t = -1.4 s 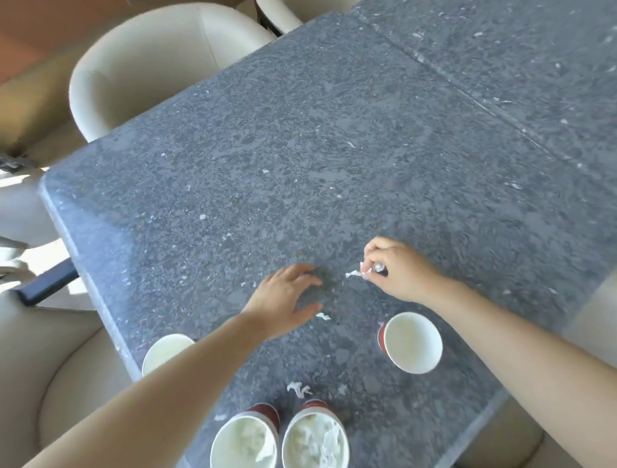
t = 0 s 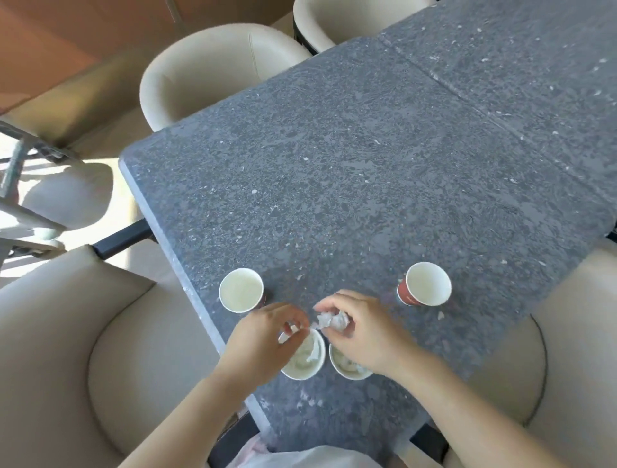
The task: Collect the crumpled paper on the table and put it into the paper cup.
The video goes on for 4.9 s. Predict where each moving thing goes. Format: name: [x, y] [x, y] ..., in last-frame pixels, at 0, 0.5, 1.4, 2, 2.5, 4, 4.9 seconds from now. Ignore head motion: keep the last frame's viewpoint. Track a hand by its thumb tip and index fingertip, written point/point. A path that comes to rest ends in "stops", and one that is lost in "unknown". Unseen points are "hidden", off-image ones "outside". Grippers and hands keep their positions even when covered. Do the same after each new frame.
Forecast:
crumpled white paper ball: [335, 320] [349, 350] [371, 268] [370, 247] [370, 247] hidden hidden
stack of red paper cups: [304, 355] [304, 350] [321, 262] [315, 256] [315, 256] [296, 268] [244, 285]
stack of red paper cups: [349, 361] [350, 349] [369, 267] [369, 250] [369, 250] [332, 288] [315, 304]
red paper cup: [242, 290] [242, 290] [242, 290] [242, 290] [242, 290] [242, 290] [257, 308]
left hand: [304, 330]/[308, 329] [294, 341]/[305, 315] [307, 250]/[315, 240] [312, 277]/[312, 251] [304, 292]/[312, 264] [288, 291]/[285, 272] [230, 313]/[229, 299]
right hand: [325, 328]/[315, 313] [347, 350]/[337, 329] [384, 246]/[374, 246] [337, 300]/[332, 288] [339, 306]/[332, 306] [339, 301]/[332, 296] [320, 320]/[313, 311]

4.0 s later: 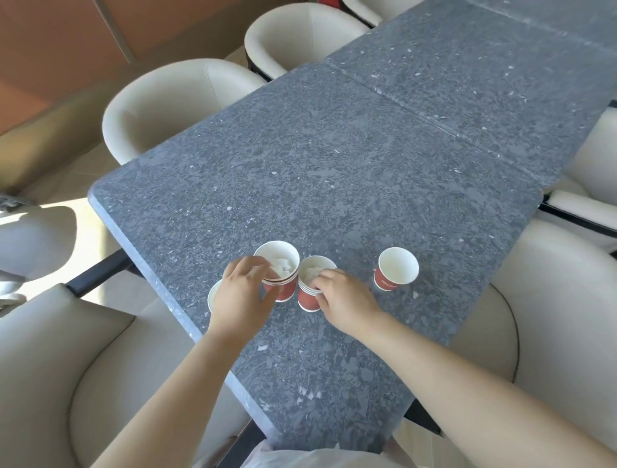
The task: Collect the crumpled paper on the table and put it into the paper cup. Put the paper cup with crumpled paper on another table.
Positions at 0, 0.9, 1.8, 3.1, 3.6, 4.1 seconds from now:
stack of red paper cups: [279, 268] [232, 290] [315, 277] [335, 273] [340, 269] [357, 274]
stack of red paper cups: [314, 282] [301, 298] [358, 298] [400, 263] [396, 264] [395, 267]
red paper cup: [214, 296] [243, 316] [315, 308] [335, 299] hidden hidden
red paper cup: [395, 269] [395, 269] [395, 269] [395, 269] [394, 288] hidden
left hand: [274, 288]/[269, 272] [222, 316]/[219, 303] [303, 302]/[302, 295] [334, 285]/[333, 272] [339, 281]/[339, 269] [357, 281]/[357, 268]
right hand: [322, 291]/[315, 288] [307, 309]/[300, 304] [365, 312]/[359, 306] [408, 289]/[401, 280] [409, 282]/[397, 273] [409, 276]/[401, 270]

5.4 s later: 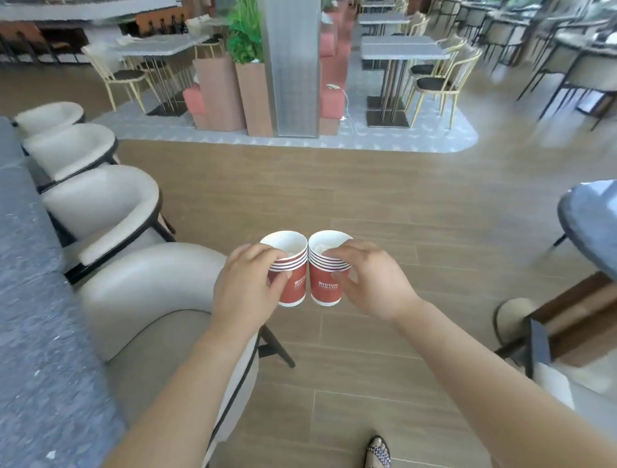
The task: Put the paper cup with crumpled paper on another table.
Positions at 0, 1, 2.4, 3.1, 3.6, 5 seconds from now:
stack of red paper cups: [287, 262] [471, 146] [274, 94] [183, 83] [145, 73] [64, 53]
stack of red paper cups: [328, 262] [502, 153] [286, 91] [195, 81] [158, 74] [74, 52]
left hand: [284, 272]/[282, 259] [463, 152]/[470, 144] [274, 98]/[274, 94] [186, 88]/[184, 83] [148, 78]/[146, 74] [67, 56]/[66, 53]
right hand: [341, 273]/[323, 254] [511, 162]/[501, 148] [292, 95]/[285, 90] [202, 85]/[195, 80] [165, 77]/[158, 73] [80, 54]/[75, 50]

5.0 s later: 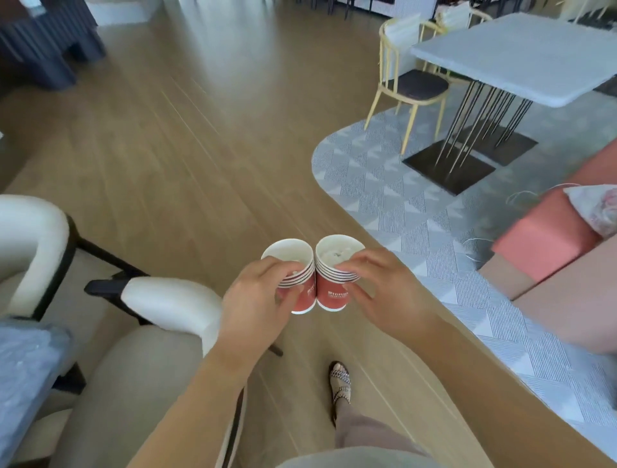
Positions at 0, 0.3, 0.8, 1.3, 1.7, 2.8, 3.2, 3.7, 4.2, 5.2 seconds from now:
stack of red paper cups: [292, 268] [305, 163] [277, 94] [222, 64] [195, 46] [105, 23] [105, 15] [81, 9] outside outside
stack of red paper cups: [336, 266] [338, 162] [300, 93] [245, 63] [213, 46] [120, 20] [119, 16] [93, 8] outside outside
left hand: [294, 289]/[298, 269] [308, 180]/[309, 165] [278, 106]/[279, 94] [224, 72]/[224, 63] [197, 51]/[197, 45] [108, 27]/[106, 23] [107, 17]/[108, 13] [84, 12]/[83, 8] outside outside
right hand: [353, 284]/[341, 266] [348, 177]/[340, 157] [309, 104]/[302, 90] [253, 71]/[245, 58] [219, 51]/[213, 44] [126, 22]/[120, 18] [125, 20]/[118, 14] [98, 10]/[92, 6] outside outside

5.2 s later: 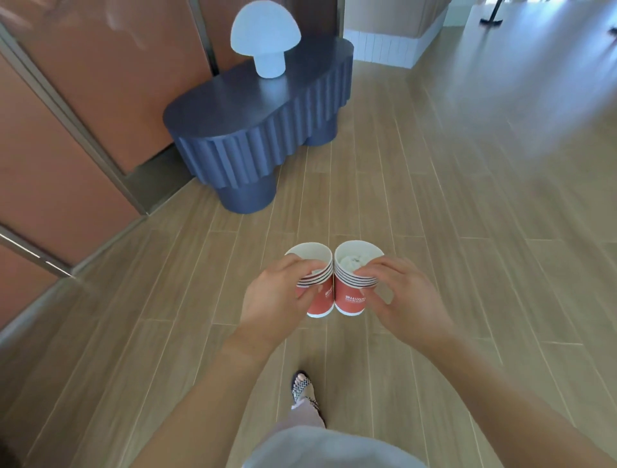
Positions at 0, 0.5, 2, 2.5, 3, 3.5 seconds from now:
stack of red paper cups: [312, 272] [253, 150] [227, 41] [218, 47] [215, 70] [214, 79]
stack of red paper cups: [356, 271] [284, 151] [245, 42] [229, 44] [225, 65] [222, 74]
left hand: [314, 287]/[321, 266] [256, 161]/[259, 146] [230, 44]/[229, 42] [223, 48]/[219, 49] [218, 71]/[216, 71] [225, 87]/[221, 80]
right hand: [369, 291]/[358, 274] [293, 163]/[285, 150] [251, 48]/[247, 44] [236, 48]/[232, 46] [231, 66]/[225, 67] [231, 75]/[228, 76]

